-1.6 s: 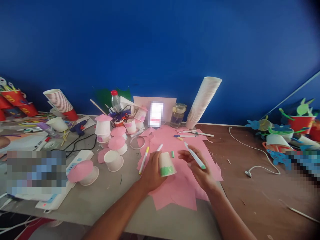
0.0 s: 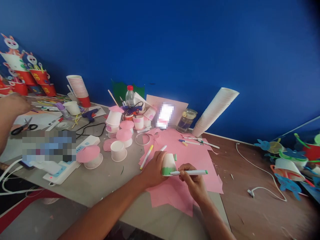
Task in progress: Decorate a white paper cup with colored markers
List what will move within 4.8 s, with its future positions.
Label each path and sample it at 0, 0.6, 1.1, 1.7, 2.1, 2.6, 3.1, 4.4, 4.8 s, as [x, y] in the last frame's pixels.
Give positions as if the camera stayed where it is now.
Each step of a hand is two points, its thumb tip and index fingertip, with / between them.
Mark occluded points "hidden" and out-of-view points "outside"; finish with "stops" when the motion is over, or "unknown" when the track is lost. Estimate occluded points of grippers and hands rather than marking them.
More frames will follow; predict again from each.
right hand: [180, 170]/[178, 174] [181, 168]/[181, 173] [182, 167]/[181, 173] [184, 166]/[183, 171] stops

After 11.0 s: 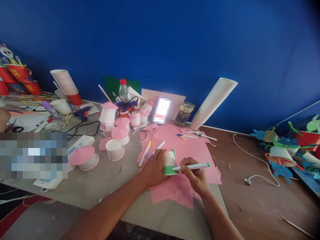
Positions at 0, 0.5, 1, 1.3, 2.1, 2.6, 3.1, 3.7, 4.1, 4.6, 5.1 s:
right hand: [182, 164]/[182, 169] [182, 165]/[182, 169] [185, 161]/[184, 166] [183, 161]/[183, 166] [184, 160]/[185, 165] [185, 159]/[186, 165] [184, 159]/[186, 165] [185, 158]/[186, 164] [183, 159]/[184, 164] [181, 159]/[182, 164] [184, 159]/[185, 164]

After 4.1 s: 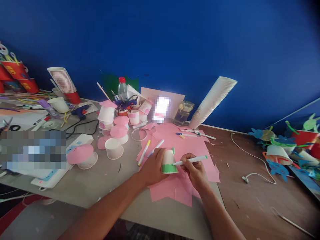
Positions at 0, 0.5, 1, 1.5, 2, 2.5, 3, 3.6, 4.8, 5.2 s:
white paper cup with green band: [169, 162] [168, 162] [169, 162] [168, 162] [168, 161] [169, 161] [167, 160] [166, 158] [171, 154] [172, 156]
green marker with white barrel: [190, 161] [190, 161] [193, 160] [193, 159] [193, 159] [193, 160] [198, 160] [176, 155] [196, 153] [203, 157]
green marker cap: [174, 151] [174, 151] [174, 151] [174, 151] [174, 151] [174, 151] [174, 151] hidden [191, 151] [196, 152]
left hand: [174, 172]/[171, 150] [174, 171]/[172, 150] [173, 172]/[171, 150] [173, 172]/[171, 150] [172, 172]/[171, 150] [172, 172]/[171, 150] [168, 170]/[167, 148] [168, 166]/[165, 144] [164, 166]/[172, 147] [166, 163]/[170, 147]
right hand: [182, 158]/[183, 162] [180, 158]/[181, 163] [183, 158]/[184, 163] [184, 157]/[185, 162] [184, 156]/[185, 162] [184, 157]/[185, 162] [191, 152]/[188, 148] [176, 156]/[170, 147] [188, 152]/[191, 144] [194, 153]/[198, 145]

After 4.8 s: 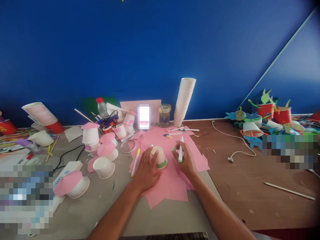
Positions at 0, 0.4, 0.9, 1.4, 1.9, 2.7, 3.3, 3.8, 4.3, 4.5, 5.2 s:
white paper cup with green band: [160, 157] [158, 159] [158, 159] [158, 159] [158, 159] [158, 159] [158, 159] [158, 159] [158, 158] [160, 156] [159, 168]
green marker with white barrel: [181, 150] [186, 151] [177, 169] [186, 163] [184, 161] [177, 165] [151, 145] [148, 151] stops
green marker cap: [174, 149] [176, 149] [165, 175] [157, 168] [159, 166] [160, 171] [144, 156] hidden hidden hidden [141, 163]
left hand: [157, 170]/[159, 150] [156, 167]/[154, 151] [162, 178]/[166, 170] [154, 169]/[160, 164] [156, 168]/[162, 163] [158, 174]/[162, 169] [143, 158]/[146, 152] [141, 156]/[144, 154] [148, 160]/[150, 154] [156, 166]/[152, 148] [161, 174]/[157, 153]
right hand: [174, 151]/[175, 143] [177, 150]/[179, 142] [168, 178]/[162, 162] [187, 158]/[172, 162] [179, 158]/[173, 165] [170, 163]/[168, 170] [171, 160]/[168, 151] [163, 163]/[163, 151] [159, 165]/[164, 145] [160, 163]/[167, 144] [162, 166]/[159, 152]

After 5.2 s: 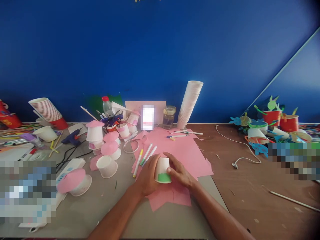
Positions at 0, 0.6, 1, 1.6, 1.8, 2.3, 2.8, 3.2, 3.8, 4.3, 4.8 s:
white paper cup with green band: [163, 170] [164, 170] [163, 168] [163, 168] [162, 168] [162, 168] [165, 166] [161, 165] [163, 161] [154, 153] [154, 153]
blue marker with white barrel: [177, 137] [177, 137] [177, 137] [177, 137] [175, 132] [171, 157] [175, 160] [177, 157] [179, 158] [171, 170] [165, 172]
left hand: [164, 176]/[161, 155] [167, 178]/[162, 155] [165, 177]/[161, 155] [167, 177]/[157, 151] [166, 176]/[156, 150] [167, 175]/[157, 151] [165, 178]/[157, 151] [156, 166]/[155, 149] [159, 175]/[161, 156] [159, 171]/[163, 159] [159, 171]/[161, 169]
right hand: [166, 168]/[162, 153] [176, 151]/[173, 151] [180, 139]/[176, 138] [178, 139]/[175, 137] [179, 135]/[175, 132] [164, 158]/[164, 160] [171, 159]/[171, 163] [175, 155]/[171, 152] [177, 156]/[175, 154] [169, 169]/[171, 175] [165, 171]/[162, 172]

